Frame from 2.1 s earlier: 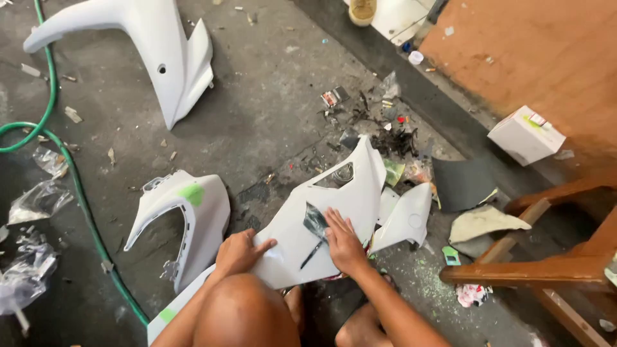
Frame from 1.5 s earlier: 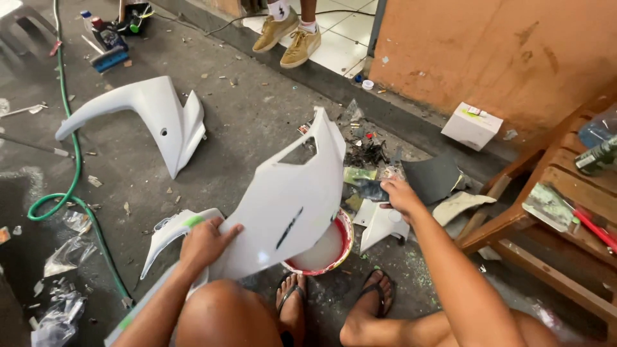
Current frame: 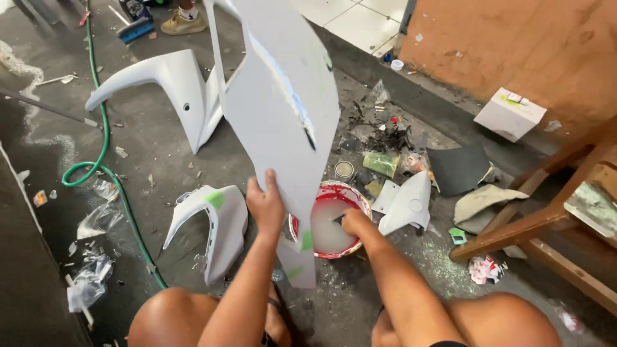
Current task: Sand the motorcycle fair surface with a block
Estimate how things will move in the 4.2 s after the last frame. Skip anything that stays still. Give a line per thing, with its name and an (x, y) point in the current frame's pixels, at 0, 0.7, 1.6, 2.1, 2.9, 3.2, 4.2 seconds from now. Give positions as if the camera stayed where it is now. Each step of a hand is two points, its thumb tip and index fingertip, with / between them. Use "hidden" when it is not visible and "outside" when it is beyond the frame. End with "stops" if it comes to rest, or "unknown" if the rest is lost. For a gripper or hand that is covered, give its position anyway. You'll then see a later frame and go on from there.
long white fairing panel with dark streak: (280, 135) (313, 186) (330, 184) stops
small sandpaper sanding block: (339, 220) (353, 199) (319, 202) (310, 216) (313, 232) (307, 216) (320, 225)
left hand: (269, 171)/(267, 187) (295, 211)/(298, 219) (324, 245)/(292, 226) (334, 272)/(299, 253) (331, 264)/(299, 234) (328, 262)/(299, 236) (331, 259)/(300, 234)
right hand: (344, 218)/(344, 217) (353, 194)/(349, 191) (338, 218)/(318, 209) (325, 232)/(310, 223) (320, 256)/(310, 239) (307, 239)/(304, 222) (321, 246)/(320, 229)

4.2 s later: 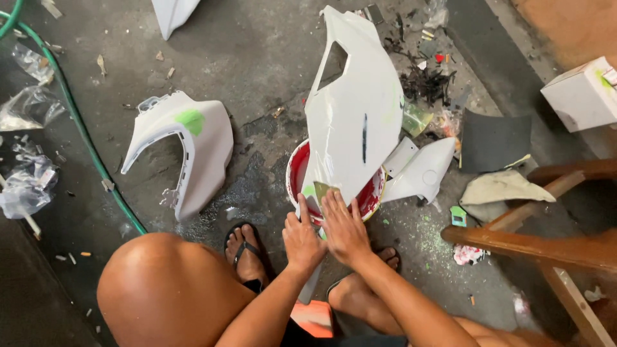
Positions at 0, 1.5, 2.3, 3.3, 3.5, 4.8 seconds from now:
small sandpaper sanding block: (325, 193) (349, 172) (327, 199) (325, 209) (321, 182) (328, 194)
left hand: (328, 231)/(298, 196) (335, 240)/(299, 195) (317, 234)/(328, 169) (316, 224)/(324, 163) (313, 221)/(322, 161) (311, 216)/(322, 159)
right hand: (322, 221)/(323, 197) (352, 181)/(348, 164) (330, 224)/(325, 204) (323, 236)/(321, 212) (314, 209)/(315, 186) (323, 223)/(323, 199)

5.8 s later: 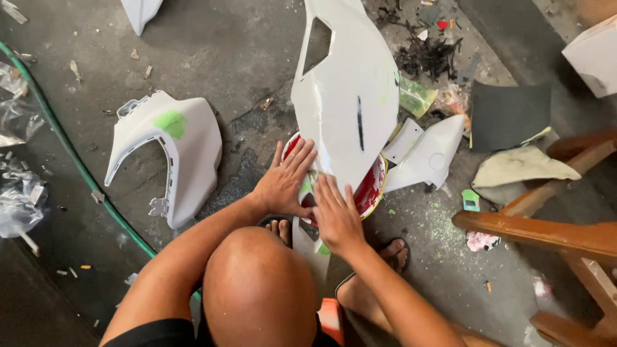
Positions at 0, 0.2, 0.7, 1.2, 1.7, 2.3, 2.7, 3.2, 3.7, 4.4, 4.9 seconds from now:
long white fairing panel with dark streak: (337, 125) (339, 128) (338, 128) (339, 126) (335, 125) (348, 100) (340, 123) (339, 122) (363, 133) stops
small sandpaper sanding block: (318, 179) (324, 188) (332, 208) (379, 181) (357, 190) (348, 169) (332, 197) (348, 186) (372, 171) (314, 157) (321, 144)
left hand: (311, 215)/(317, 152) (311, 215)/(316, 151) (310, 214)/(316, 151) (304, 205)/(302, 152) (298, 196)/(302, 159) (282, 146)/(296, 109) (276, 163)/(283, 137) (277, 168)/(283, 141) (291, 169)/(301, 144) (307, 217)/(301, 154) (307, 213)/(302, 153)
right hand: (313, 208)/(314, 183) (321, 218)/(321, 193) (338, 229)/(333, 205) (385, 181)/(387, 168) (352, 192)/(361, 183) (342, 161)/(350, 161) (334, 200)/(337, 189) (332, 203)/(341, 197) (376, 173)/(371, 159) (308, 183)/(313, 159) (312, 170)/(319, 144)

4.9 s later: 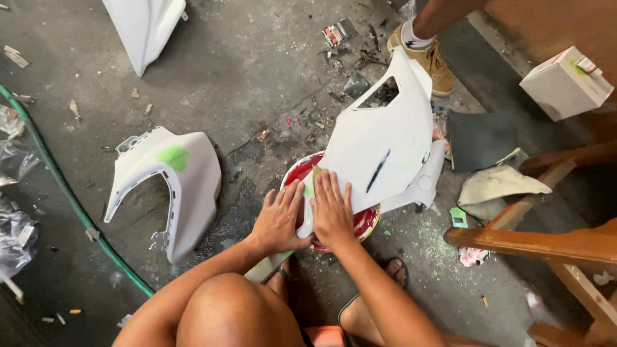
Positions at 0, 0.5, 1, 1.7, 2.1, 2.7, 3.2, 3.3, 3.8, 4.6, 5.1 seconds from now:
small sandpaper sanding block: (319, 174) (313, 198) (338, 178) (311, 191) (342, 171) (318, 191) (321, 180) (318, 189) (317, 200) (309, 203) (314, 164)
right hand: (312, 199)/(317, 175) (306, 227)/(310, 202) (344, 192)/(343, 175) (312, 199)/(311, 178) (346, 171)/(344, 165) (325, 212)/(308, 200) (329, 201)/(313, 185) (323, 214)/(307, 196) (328, 206)/(313, 191) (328, 223)/(302, 212) (317, 189)/(312, 169)

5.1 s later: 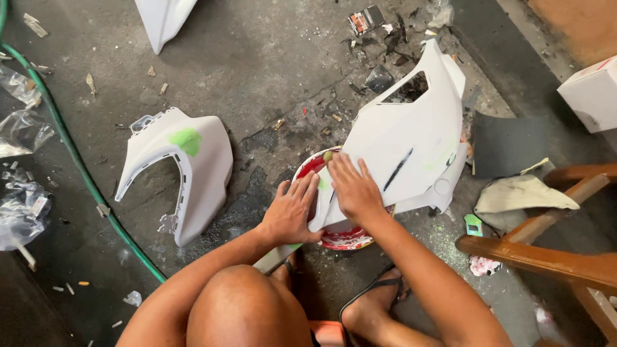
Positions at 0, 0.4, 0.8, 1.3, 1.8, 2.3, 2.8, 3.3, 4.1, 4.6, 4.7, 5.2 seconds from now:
small sandpaper sanding block: (331, 157) (327, 161) (322, 162) (323, 161) (325, 161) (326, 172) (332, 198) (325, 188) (322, 169) (323, 187) (324, 172) (326, 153)
right hand: (332, 183)/(328, 162) (323, 189)/(324, 166) (320, 192)/(321, 170) (321, 187)/(321, 164) (321, 191)/(320, 168) (320, 202)/(322, 179) (334, 193)/(332, 173) (322, 216)/(317, 195) (317, 197)/(317, 175) (318, 218)/(319, 195) (319, 201)/(320, 178) (322, 180)/(325, 158)

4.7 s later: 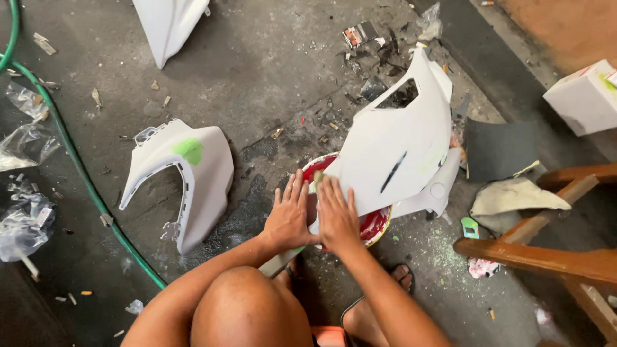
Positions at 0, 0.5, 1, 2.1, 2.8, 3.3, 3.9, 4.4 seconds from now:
small sandpaper sanding block: (321, 178) (323, 160) (323, 166) (327, 181) (348, 153) (318, 185) (321, 168) (319, 173)
right hand: (317, 206)/(318, 184) (319, 185)/(322, 165) (317, 195)/(318, 174) (324, 200)/(324, 178) (360, 160)/(358, 145) (327, 208)/(313, 194) (326, 194)/(316, 175) (323, 199)/(312, 180)

